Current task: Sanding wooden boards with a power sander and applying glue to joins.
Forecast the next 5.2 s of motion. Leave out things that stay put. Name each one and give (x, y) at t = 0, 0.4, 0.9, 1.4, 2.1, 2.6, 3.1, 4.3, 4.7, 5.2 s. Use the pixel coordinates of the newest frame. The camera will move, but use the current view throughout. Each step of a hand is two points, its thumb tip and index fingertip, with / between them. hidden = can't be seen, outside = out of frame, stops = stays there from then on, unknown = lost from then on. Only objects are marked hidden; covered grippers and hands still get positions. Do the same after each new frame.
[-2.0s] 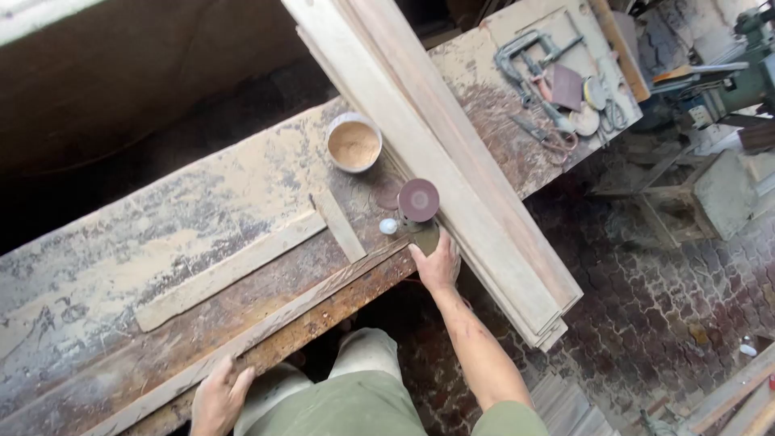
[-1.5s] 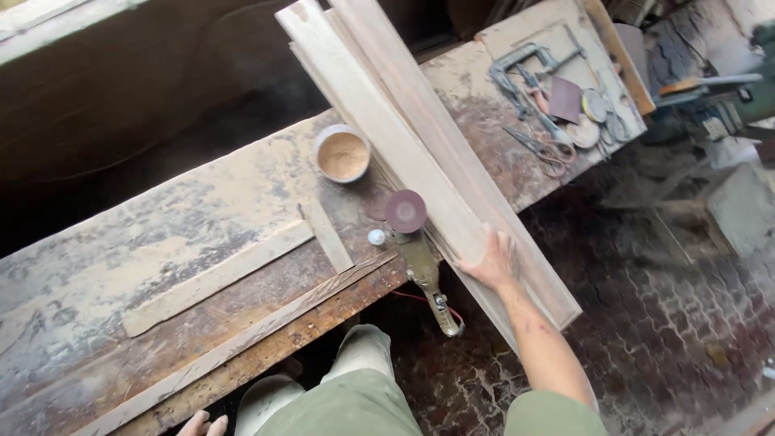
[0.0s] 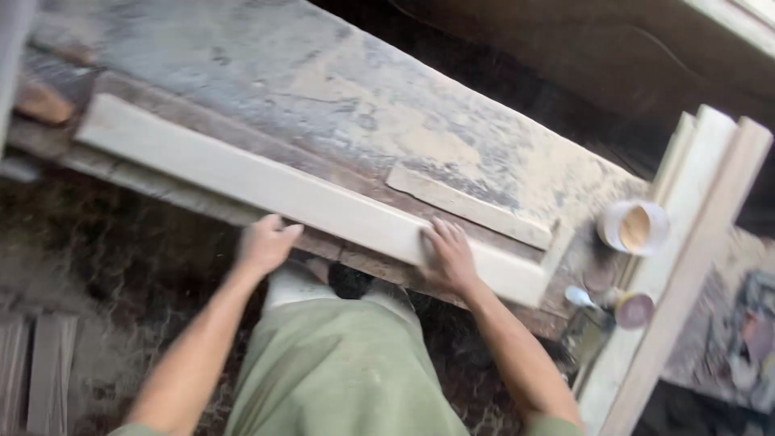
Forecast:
olive-green power sander with round pad: (590, 333) (590, 333) (590, 333) (590, 333) (613, 373) (510, 327) (467, 315) (512, 308) (516, 305) (498, 310)
long pale wooden board: (309, 202) (327, 197) (319, 184) (345, 193) (337, 195) stops
left hand: (297, 231)/(289, 232) (239, 189)/(239, 168) (264, 178)/(264, 162) (300, 197)/(293, 171) (500, 382)/(492, 351) (480, 401)/(482, 379) (439, 392)/(437, 373) (500, 317)/(483, 311) (510, 316)/(480, 303) (490, 325)/(474, 316)
right hand: (423, 268)/(423, 230) (406, 249)/(413, 214) (451, 247)/(463, 235) (505, 338)/(523, 338) (609, 371)/(607, 350) (532, 350)/(508, 313) (492, 336)/(465, 314) (519, 302)/(513, 285) (521, 302)/(515, 287) (500, 311)/(497, 293)

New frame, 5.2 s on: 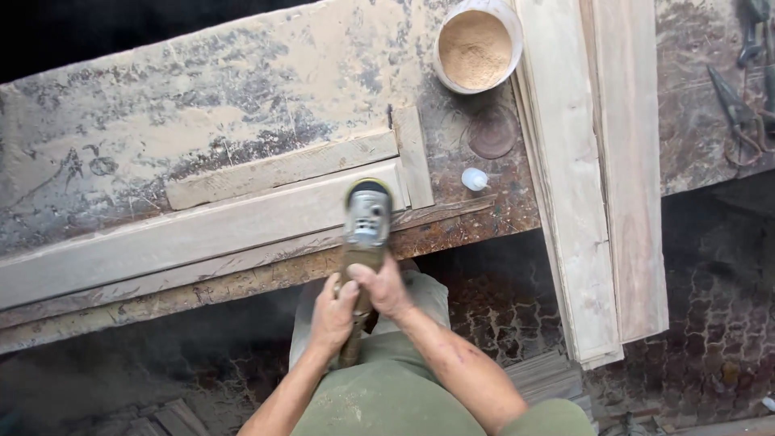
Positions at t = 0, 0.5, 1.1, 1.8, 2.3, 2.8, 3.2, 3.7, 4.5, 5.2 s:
olive-green power sander with round pad: (362, 260) (343, 272) (310, 284) (288, 274) (5, 342) outside outside outside outside (39, 347)
left hand: (358, 284)/(355, 275) (338, 298)/(337, 291) (313, 308)/(313, 299) (269, 298)/(283, 290) outside/(27, 359) outside outside outside outside/(15, 358) (18, 368)/(64, 359)
right hand: (343, 270)/(348, 243) (320, 286)/(327, 265) (290, 300)/(299, 282) (297, 269)/(290, 257) (7, 344)/(14, 332) outside outside outside outside (45, 351)/(53, 341)

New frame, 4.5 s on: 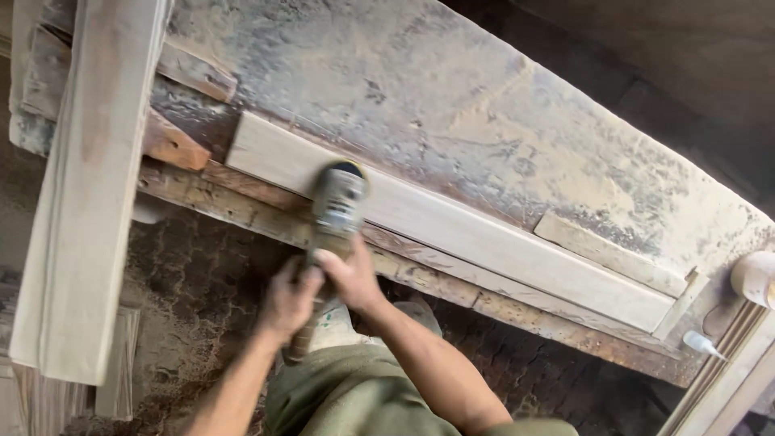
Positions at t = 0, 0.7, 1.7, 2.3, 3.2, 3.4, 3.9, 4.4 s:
olive-green power sander with round pad: (329, 248) (380, 273) (581, 346) (457, 311) (479, 323) (591, 354) (534, 326) (251, 227)
left hand: (333, 271)/(333, 265) (379, 291)/(369, 292) (604, 373)/(566, 349) (467, 334)/(436, 320) (471, 342)/(458, 329) (605, 377)/(575, 367) (542, 352)/(516, 345) (246, 245)/(261, 246)
right hand: (312, 252)/(319, 231) (373, 279)/(365, 267) (576, 344)/(571, 327) (456, 314)/(447, 314) (488, 333)/(478, 313) (590, 350)/(578, 338) (533, 325)/(520, 309) (231, 236)/(250, 213)

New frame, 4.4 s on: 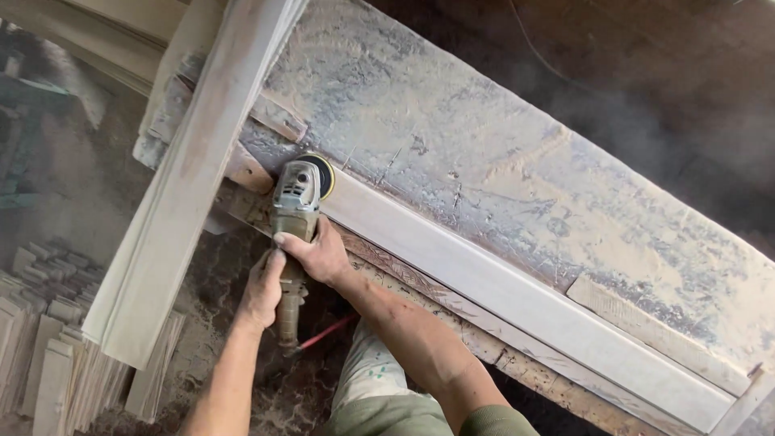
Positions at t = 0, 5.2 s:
right hand: (274, 240)/(294, 225) outside

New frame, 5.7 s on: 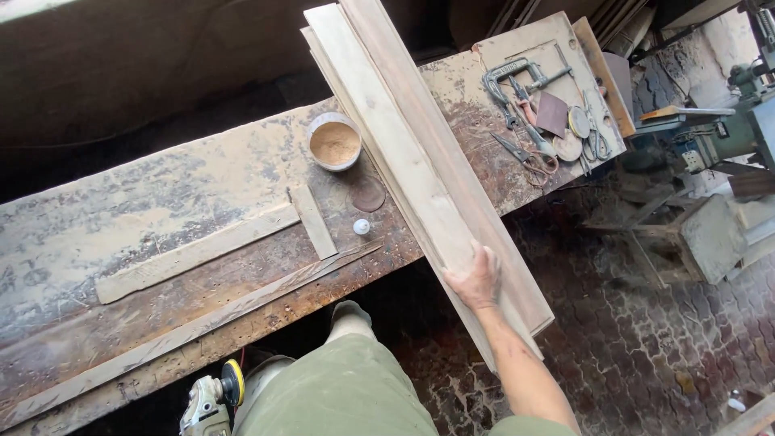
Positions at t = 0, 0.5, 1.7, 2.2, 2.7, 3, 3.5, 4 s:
olive-green power sander with round pad: hidden outside outside outside (46, 388) (238, 383) (429, 312) (420, 264)
long pale wooden board with knots: (414, 182) (364, 159) (79, 359) (139, 339) stops
right hand: (444, 271)/(473, 239) (422, 296)/(446, 261) (153, 334)/(144, 311) (213, 317)/(209, 287) outside outside (396, 387)/(405, 390) (403, 315)/(415, 315)

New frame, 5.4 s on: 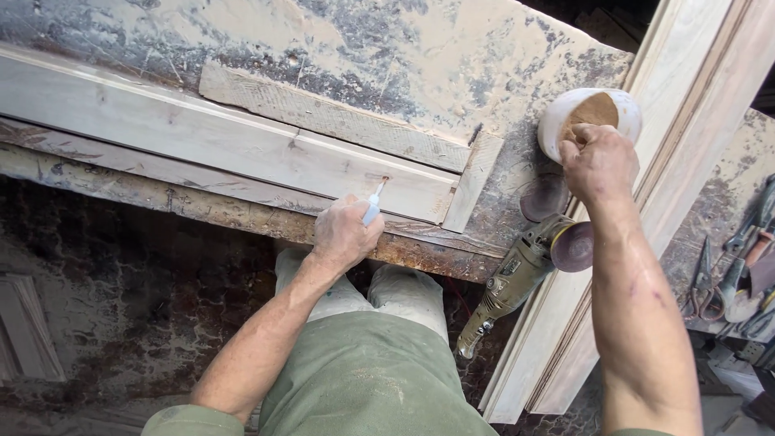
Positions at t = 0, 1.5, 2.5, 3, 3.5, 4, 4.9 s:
small white glue bottle: (371, 210) (284, 188) (182, 190) (296, 205) (274, 215) (277, 218) (311, 194)
loose brown sanding disc: (544, 200) (544, 200) (544, 200) hidden hidden hidden (446, 177)
left hand: (376, 217)/(363, 227) (293, 192)/(281, 207) (196, 202)/(187, 187) (315, 216)/(299, 215) (295, 218)/(281, 219) (301, 218)/(286, 215) (328, 199)/(323, 197)
right hand: (564, 146)/(569, 138) (422, 223)/(425, 225) (408, 209)/(429, 184) (523, 190)/(523, 185) (522, 220)/(544, 193) (544, 219)/(548, 210) (453, 197)/(465, 193)

